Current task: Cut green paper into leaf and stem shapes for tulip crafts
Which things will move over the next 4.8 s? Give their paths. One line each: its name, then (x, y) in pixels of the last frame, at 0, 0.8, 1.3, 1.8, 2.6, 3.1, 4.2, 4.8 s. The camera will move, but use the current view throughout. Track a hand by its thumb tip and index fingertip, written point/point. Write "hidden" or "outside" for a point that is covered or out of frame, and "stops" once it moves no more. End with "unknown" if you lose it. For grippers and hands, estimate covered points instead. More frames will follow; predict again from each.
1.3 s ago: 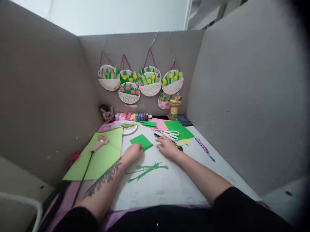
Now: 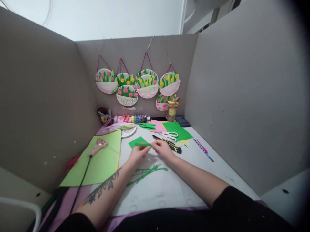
narrow green paper strip: (143, 145) (133, 140) (130, 139) (126, 137) stops
white-handled scissors: (166, 135) (166, 134) (170, 126) (152, 146) (148, 152) (148, 152) stops
left hand: (150, 147)/(148, 150) (141, 141)/(138, 146) (138, 139)/(135, 144) (132, 137)/(131, 141) (136, 139)/(130, 141) (136, 139)/(131, 141) (136, 139)/(130, 139) (136, 140)/(131, 139)
right hand: (152, 144)/(154, 147) (171, 140)/(171, 136) (168, 133)/(167, 131) (152, 157)/(153, 155) (152, 164)/(151, 161) (151, 164)/(150, 161) (150, 160)/(152, 160) (150, 160)/(153, 160)

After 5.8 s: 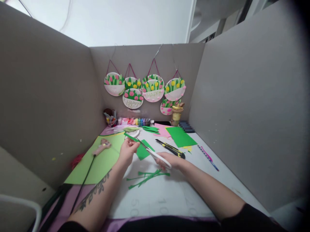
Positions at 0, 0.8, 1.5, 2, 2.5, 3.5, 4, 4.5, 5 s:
narrow green paper strip: (132, 138) (134, 138) (137, 140) (137, 141) (138, 142) (140, 143) stops
left hand: (140, 143)/(135, 142) (139, 142)/(137, 146) (141, 144)/(138, 148) (138, 141)/(136, 146) (139, 143)/(136, 147) stops
right hand: (154, 164)/(158, 163) (156, 165)/(159, 164) (158, 165)/(158, 164) stops

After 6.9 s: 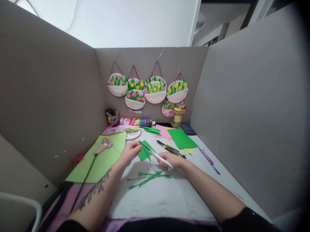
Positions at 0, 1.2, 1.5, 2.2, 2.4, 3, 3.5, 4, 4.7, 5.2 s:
narrow green paper strip: (146, 151) (146, 154) (147, 149) (150, 150) (148, 154) (148, 149) (146, 148) (129, 139) stops
white-handled scissors: (156, 155) (160, 147) (162, 143) (166, 144) (163, 150) (163, 145) (161, 148) (153, 157) stops
left hand: (143, 146)/(139, 150) (144, 148)/(140, 151) (144, 145)/(140, 148) (148, 149)/(149, 150) (151, 155)/(151, 154) (150, 149)/(143, 146) (153, 154)/(149, 157) (138, 141)/(137, 145) (140, 142)/(139, 145) (140, 142)/(139, 145)
right hand: (162, 168)/(161, 164) (163, 159)/(164, 157) (156, 158)/(156, 154) (157, 154)/(159, 152) (156, 156)/(158, 154) (155, 155)/(158, 152) (153, 157)/(157, 154) (153, 169)/(153, 166) stops

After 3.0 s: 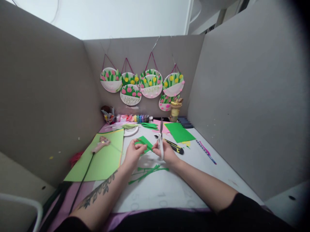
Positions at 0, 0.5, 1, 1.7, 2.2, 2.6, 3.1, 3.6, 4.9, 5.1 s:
narrow green paper strip: (145, 144) (144, 144) (126, 136) (127, 137) (128, 136) (128, 135) (129, 135) (130, 135) (135, 137) (135, 137)
white-handled scissors: (161, 140) (158, 143) (151, 152) (150, 153) (150, 152) (151, 152) stops
left hand: (148, 145)/(140, 142) (151, 149)/(147, 153) (134, 137)/(134, 141) (137, 138)/(136, 141) (137, 138)/(136, 142) (137, 138)/(136, 142) (137, 138)/(136, 142) (137, 138)/(136, 142) (139, 141)/(137, 145) (139, 141)/(137, 145)
right hand: (153, 150)/(155, 147) (151, 152)/(155, 149) (151, 164)/(152, 161) (151, 165)/(151, 163) (153, 164)/(152, 162) (149, 161)/(153, 161) (150, 160)/(155, 160) (152, 160)/(157, 160) stops

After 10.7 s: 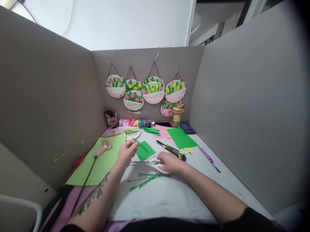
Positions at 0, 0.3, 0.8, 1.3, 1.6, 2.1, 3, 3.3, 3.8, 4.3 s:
narrow green paper strip: (140, 145) (142, 147) (151, 154) (152, 156) (151, 154) (149, 156) (152, 155) (149, 153) stops
left hand: (139, 143)/(137, 147) (141, 145)/(139, 148) (151, 153)/(148, 157) (154, 157)/(153, 158) (153, 156)/(150, 160) (145, 150)/(144, 153) (150, 153)/(146, 157) (145, 148)/(140, 152) (143, 147)/(139, 152) (143, 147)/(141, 150)
right hand: (158, 171)/(158, 163) (160, 170)/(156, 164) (154, 160)/(153, 163) (152, 161)/(154, 163) (153, 160)/(155, 163) (154, 162)/(155, 164) (153, 160)/(156, 160) (155, 157)/(158, 157) (156, 154)/(156, 153) (157, 153)/(159, 155)

